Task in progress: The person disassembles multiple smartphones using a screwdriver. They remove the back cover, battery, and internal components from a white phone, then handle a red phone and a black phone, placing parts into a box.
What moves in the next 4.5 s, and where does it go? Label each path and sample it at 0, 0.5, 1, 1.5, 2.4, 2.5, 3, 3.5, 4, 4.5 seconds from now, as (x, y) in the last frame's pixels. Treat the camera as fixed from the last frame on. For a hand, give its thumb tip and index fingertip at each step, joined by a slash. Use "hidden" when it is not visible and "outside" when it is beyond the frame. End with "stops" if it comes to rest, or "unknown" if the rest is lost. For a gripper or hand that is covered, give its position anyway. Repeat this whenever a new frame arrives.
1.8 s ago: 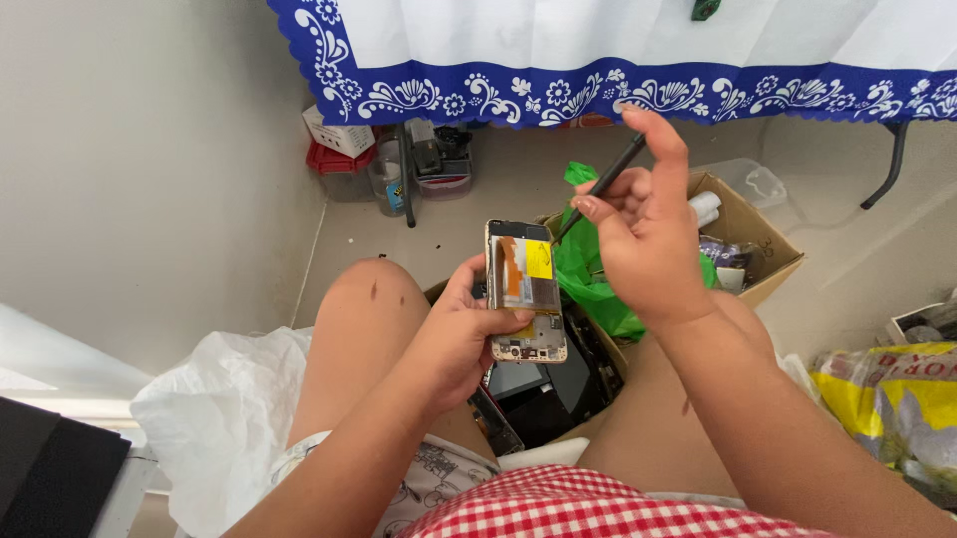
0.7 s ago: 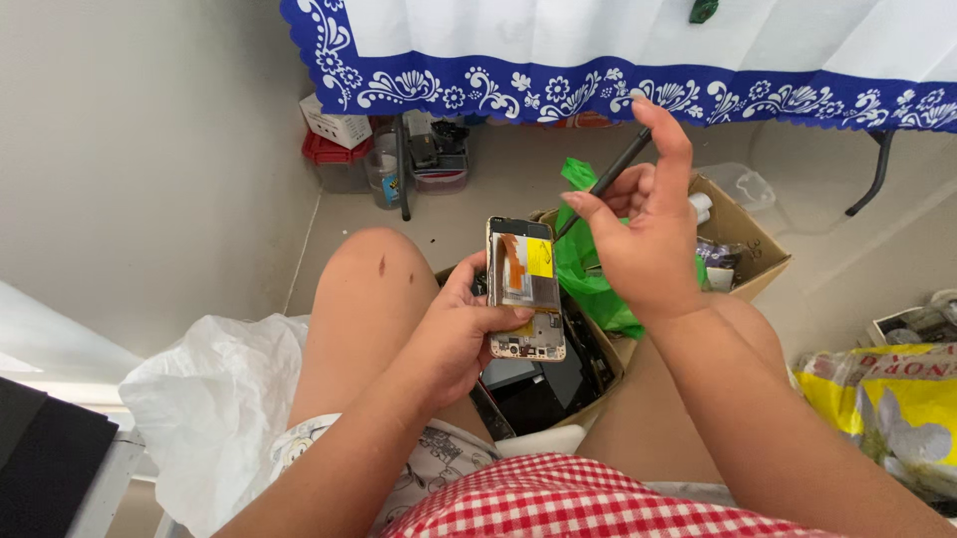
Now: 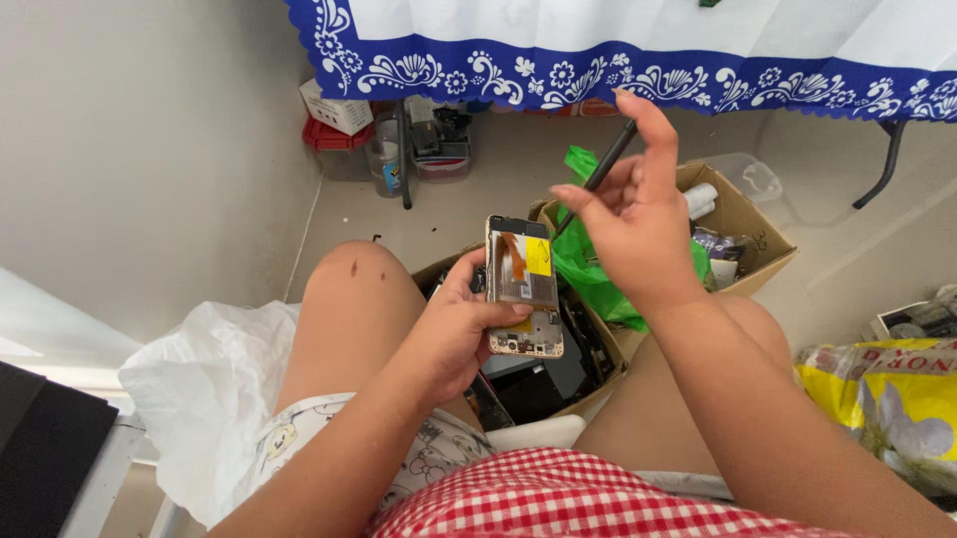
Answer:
opened gold-edged smartphone frame: (523, 287) (521, 279) (534, 220) (531, 231) (551, 238) (550, 240) (549, 249) (548, 258) (557, 274) (545, 262)
black screwdriver: (597, 178) (618, 170) (629, 172) (670, 161) (586, 138) (587, 139) (586, 146) (577, 149) (571, 160) (574, 164)
phone battery with yellow sticker: (523, 269) (520, 261) (528, 204) (526, 215) (551, 224) (552, 226) (549, 236) (549, 245) (560, 259) (545, 249)
left hand: (521, 310)/(505, 253) (516, 305)/(502, 250) (522, 233)/(520, 199) (527, 246)/(511, 206) (555, 265)/(534, 206) (556, 266)/(535, 207) (554, 277)/(533, 212) (550, 283)/(537, 223) (559, 293)/(547, 232) (546, 288)/(529, 226)
right hand: (567, 200)/(627, 107) (605, 186)/(664, 96) (601, 194)/(672, 106) (651, 163)/(739, 91) (559, 148)/(634, 79) (563, 154)/(640, 73) (555, 164)/(639, 82) (556, 175)/(624, 79) (557, 184)/(597, 88) (552, 173)/(603, 107)

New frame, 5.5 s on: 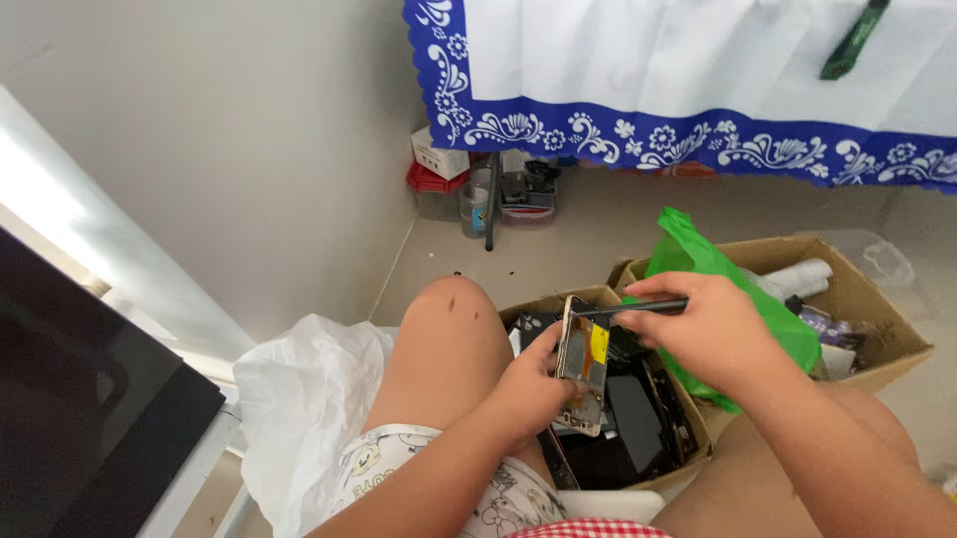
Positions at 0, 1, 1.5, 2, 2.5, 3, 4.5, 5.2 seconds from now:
opened gold-edged smartphone frame: (582, 366) (578, 368) (579, 366) (580, 360) (578, 359) (579, 359) (571, 313) (572, 332)
black screwdriver: (631, 308) (623, 303) (628, 304) (631, 307) (630, 310) (634, 312) (674, 332) (703, 309)
phone battery with yellow sticker: (585, 353) (582, 356) (584, 354) (584, 348) (582, 346) (583, 347) (572, 295) (571, 317)
left hand: (581, 391)/(573, 325) (578, 393)/(578, 329) (578, 393)/(576, 324) (581, 388)/(580, 323) (578, 384)/(572, 319) (580, 386)/(572, 320) (551, 321)/(576, 313) (570, 339)/(578, 328)
right hand: (622, 319)/(633, 301) (616, 302)/(605, 275) (620, 303)/(617, 259) (621, 319)/(637, 258) (636, 302)/(646, 299) (632, 314)/(630, 297) (680, 330)/(675, 322) (731, 305)/(726, 298)

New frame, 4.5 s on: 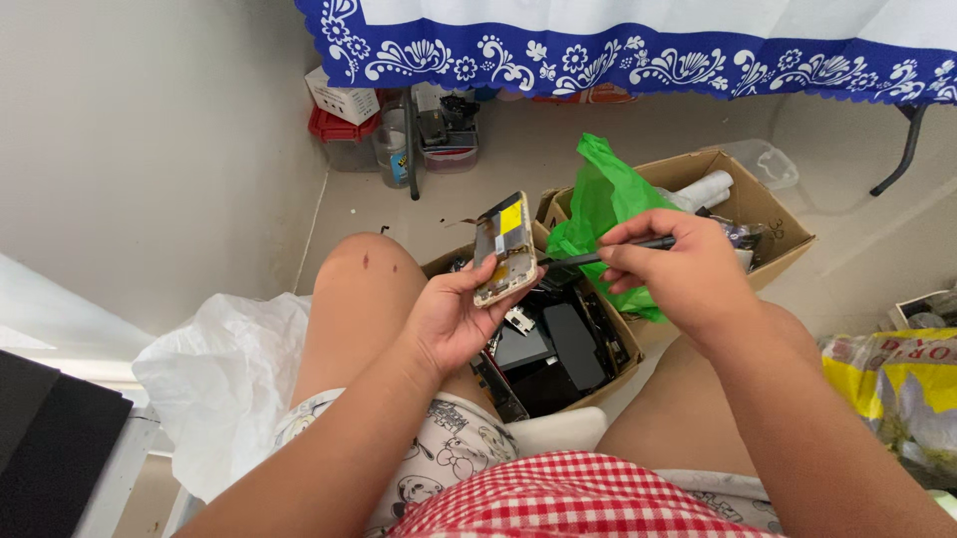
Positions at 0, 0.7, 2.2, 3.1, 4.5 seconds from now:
opened gold-edged smartphone frame: (505, 250) (510, 270) (528, 281) (530, 279) (529, 288)
black screwdriver: (606, 254) (631, 227) (579, 246) (575, 257) (563, 271)
phone battery with yellow sticker: (504, 232) (507, 255) (532, 269) (533, 269) (532, 278)
left hand: (485, 260)/(511, 249) (508, 278)/(515, 266) (534, 304)/(541, 289) (534, 303)/(541, 286) (533, 315)/(539, 298)
right hand: (611, 252)/(606, 244) (655, 220)/(651, 213) (581, 238)/(582, 239) (577, 248)/(579, 251) (561, 274)/(549, 252)

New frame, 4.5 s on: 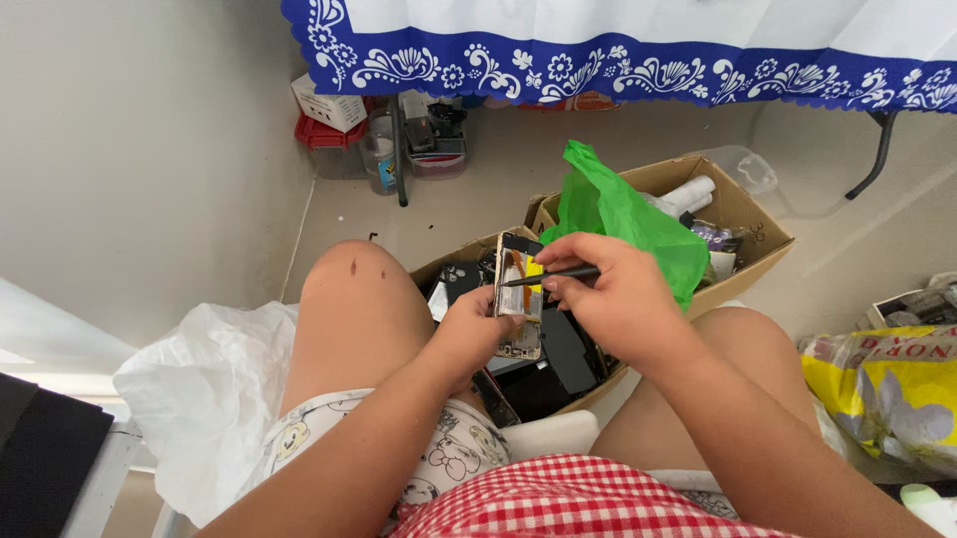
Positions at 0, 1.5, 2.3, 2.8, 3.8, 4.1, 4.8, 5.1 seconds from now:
black screwdriver: (552, 276) (554, 285) (555, 292) (556, 294) (548, 302) (554, 304) (551, 302) (560, 292)
right hand: (550, 280)/(538, 258) (553, 289)/(542, 273) (556, 291)/(550, 286) (558, 302)/(553, 285) (554, 310)/(573, 318) (543, 310)/(564, 305) (553, 319)/(573, 319) (567, 281)/(564, 281)

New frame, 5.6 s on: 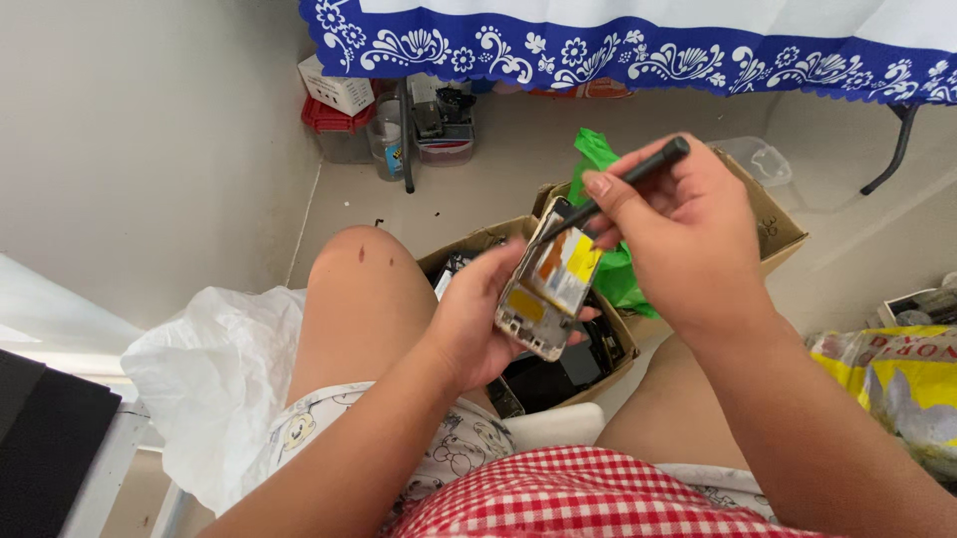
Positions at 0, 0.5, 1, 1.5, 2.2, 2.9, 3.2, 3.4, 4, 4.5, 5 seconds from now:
opened gold-edged smartphone frame: (549, 279) (567, 243) (580, 270) (596, 269) (607, 255) (599, 246) stops
black screwdriver: (613, 190) (637, 121) (638, 124) (655, 112) (703, 89) (774, 87) (813, 89) (820, 90) (809, 94) (778, 120) (827, 89)
phone battery with yellow sticker: (562, 266) (579, 222) (590, 243) (611, 244) (622, 231) (613, 220) (605, 214) stops
left hand: (514, 244)/(569, 248) (521, 209)/(588, 208) (531, 225)/(599, 229) (524, 215)/(611, 223) (518, 197)/(624, 209) (509, 195)/(621, 199) (502, 195)/(616, 197) (503, 196)/(618, 200) (507, 195)/(620, 198) (524, 196)/(623, 194) (523, 200)/(622, 195)
right hand: (598, 183)/(613, 178) (604, 153)/(715, 50) (602, 159)/(697, 24) (615, 136)/outside (689, 99)/outside (764, 80)/outside (793, 82)/(786, 98) (807, 77)/(798, 88) (780, 101)/(786, 96) (771, 120)/(905, 40) (824, 83)/(827, 81)

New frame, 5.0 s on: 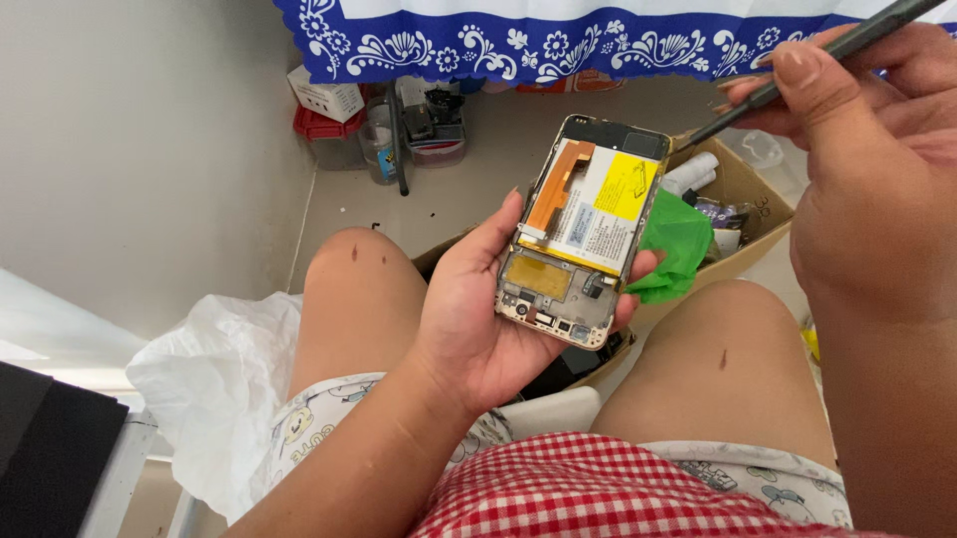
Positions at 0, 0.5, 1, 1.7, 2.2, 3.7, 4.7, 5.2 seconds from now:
opened gold-edged smartphone frame: (582, 235) (590, 241) (599, 258) (599, 259) (590, 283) (606, 287) (583, 272) (513, 304)
black screwdriver: (808, 67) (802, 75) (764, 96) (725, 128) (710, 110) (675, 202) (648, 228) (620, 198)
phone battery with yellow sticker: (594, 205) (602, 213) (614, 233) (612, 226) (587, 225) (607, 240) (599, 221) (597, 216)
left hand: (508, 196)/(607, 186) (516, 200)/(613, 191) (529, 212)/(625, 213) (528, 218)/(618, 215) (535, 241)/(608, 246) (541, 271)/(568, 271) (539, 276)/(562, 252) (498, 298)/(504, 291)
right hand: (804, 62)/(807, 59) (772, 77)/(788, 73) (763, 71)/(804, 14) (741, 97)/(745, 83) (718, 86)/(759, 51) (633, 226)/(625, 219) (629, 227)/(596, 241) (606, 217)/(610, 224)

